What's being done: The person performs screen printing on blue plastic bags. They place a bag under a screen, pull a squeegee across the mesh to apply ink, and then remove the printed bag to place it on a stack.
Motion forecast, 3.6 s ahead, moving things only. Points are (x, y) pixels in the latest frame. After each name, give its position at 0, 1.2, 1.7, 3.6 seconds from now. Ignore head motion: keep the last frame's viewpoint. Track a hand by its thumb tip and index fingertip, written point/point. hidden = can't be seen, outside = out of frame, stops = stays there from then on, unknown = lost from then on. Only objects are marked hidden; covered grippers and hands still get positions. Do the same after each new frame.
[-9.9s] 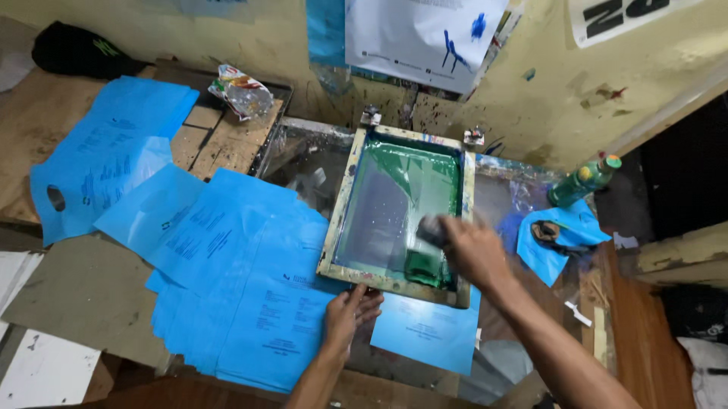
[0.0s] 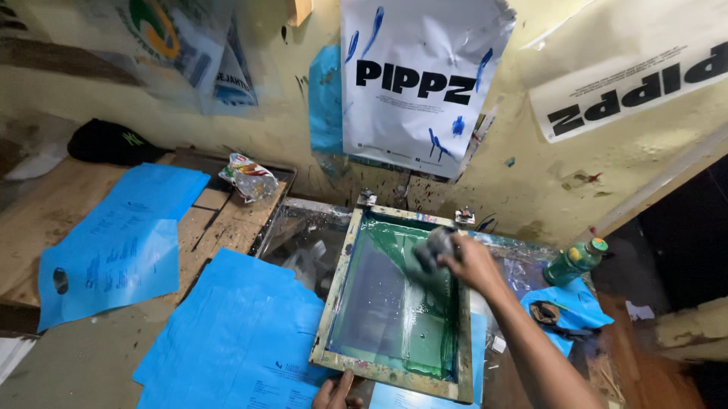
wooden screen printing frame: (398, 298) (398, 293) (398, 294) (448, 194)
small squeegee: (433, 250) (431, 291) (426, 302) (487, 138)
blue plastic bag: (273, 369) (273, 369) (273, 369) (288, 398)
left hand: (358, 390)/(358, 383) (348, 372)/(358, 378) (351, 376)/(360, 385) outside/(315, 394)
right hand: (446, 267)/(454, 258) (445, 307)/(440, 288) (432, 314)/(431, 301) (483, 139)/(493, 123)

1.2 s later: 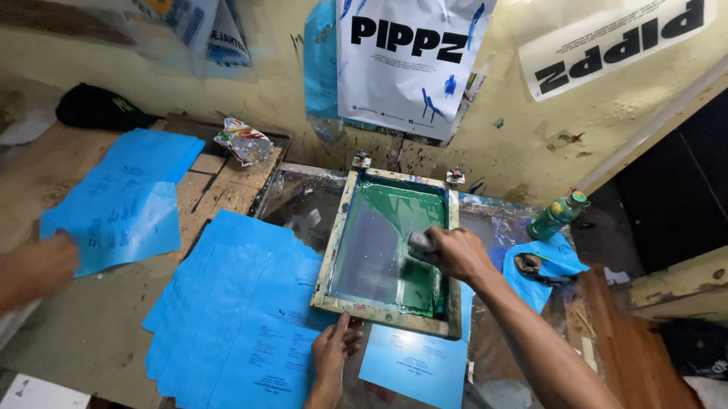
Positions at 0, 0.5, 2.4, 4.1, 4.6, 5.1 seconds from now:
wooden screen printing frame: (392, 250) (392, 250) (439, 152) hidden hidden (405, 151)
small squeegee: (423, 247) (418, 258) (477, 95) hidden hidden (463, 107)
blue plastic bag: (279, 339) (279, 339) (291, 344) (424, 323) stops
left hand: (346, 321)/(355, 327) (350, 324)/(358, 332) (305, 366)/(317, 338) (398, 345)/(399, 309) (397, 344)/(398, 308) (389, 329)/(398, 299)
right hand: (436, 261)/(431, 244) (424, 268)/(423, 257) (473, 97)/(483, 80) unknown

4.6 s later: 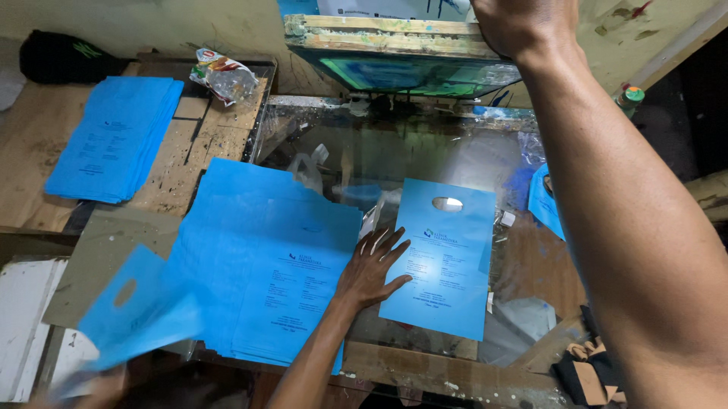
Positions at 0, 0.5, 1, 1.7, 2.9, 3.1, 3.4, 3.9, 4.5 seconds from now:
wooden screen printing frame: hidden (401, 65) (403, 180) (400, 183) (410, 59) (399, 60) (439, 61) (419, 60) (422, 58)
small squeegee: hidden outside (465, 119) (435, 198) outside outside outside outside outside
blue plastic bag: (439, 259) (442, 266) (437, 273) (437, 273) (418, 251) (290, 251) (190, 266) (193, 260) (193, 260)
blue plastic bag: (296, 286) (296, 286) (296, 286) (296, 286) (296, 286) (296, 286) (296, 286) (347, 264) (368, 246)
left hand: (411, 283)/(410, 247) (398, 273)/(407, 241) (371, 255)/(367, 247) (370, 272)/(375, 272) (374, 226)/(379, 218) (226, 250)/(225, 243) (291, 303)/(289, 275) (389, 312)/(397, 286) (340, 237)/(341, 228)

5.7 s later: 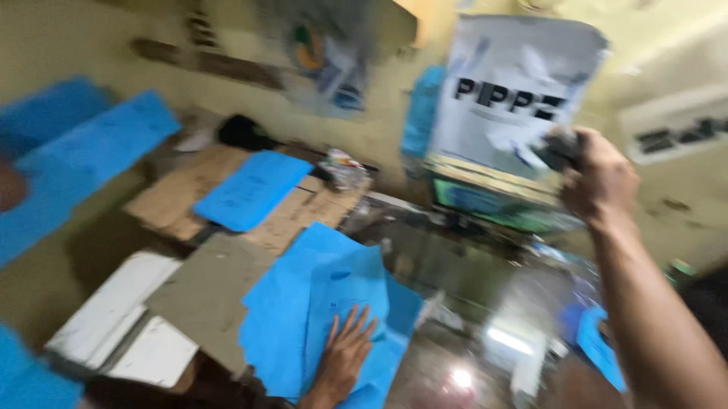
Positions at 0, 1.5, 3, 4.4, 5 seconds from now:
wooden screen printing frame: (500, 193) (493, 186) (455, 284) (483, 212) (481, 193)
small squeegee: (559, 150) (544, 137) (496, 241) (542, 166) (537, 142)
blue plastic bag: (345, 318) (481, 359) (475, 357) (475, 357) (301, 280)
left hand: (372, 348)/(380, 326) (445, 364)/(452, 334) (408, 341)/(418, 352) (473, 308)/(466, 279) (257, 272)/(242, 262)
right hand: (572, 176)/(569, 141) (548, 158)/(564, 132) (508, 264)/(498, 243) (546, 186)/(558, 165) (549, 154)/(547, 133)

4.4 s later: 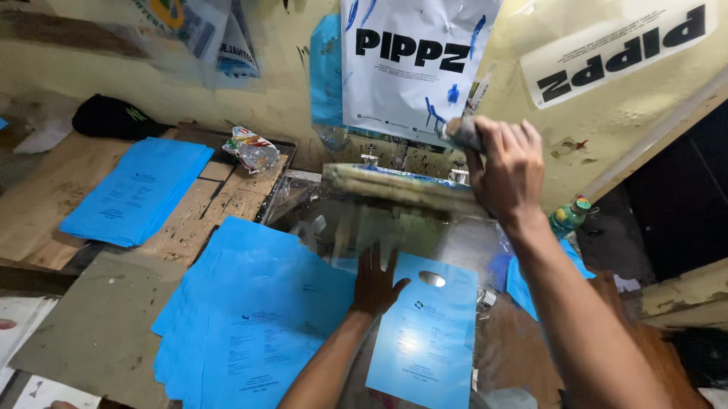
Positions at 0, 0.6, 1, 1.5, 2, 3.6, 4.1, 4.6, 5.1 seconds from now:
wooden screen printing frame: (409, 190) (405, 168) (428, 173) (417, 165) (411, 164) (395, 262) (391, 258) (394, 257) (407, 183)
small squeegee: (462, 133) (454, 107) (472, 105) (466, 99) (465, 98) (430, 204) (418, 290) (420, 268) (458, 130)
blue plastic bag: (425, 333) (210, 309) (95, 362) (95, 362) hidden hidden hidden hidden hidden
blue plastic bag: (259, 344) (259, 344) (285, 367) (424, 345) (424, 331) (422, 339) stops
left hand: (415, 284)/(405, 255) (167, 297)/(144, 289) (302, 385)/(305, 354) outside/(463, 367) (395, 347)/(396, 310) (358, 326)/(363, 333) (358, 332)/(361, 344) (360, 333)/(367, 341) (413, 286)/(402, 256)
right hand: (468, 153)/(477, 130) (467, 119)/(462, 96) (433, 110)/(428, 91) (477, 119)/(486, 90) (471, 121)/(482, 94) (441, 223)/(431, 205) (436, 298)/(424, 283) (431, 281)/(423, 268) (464, 148)/(474, 123)

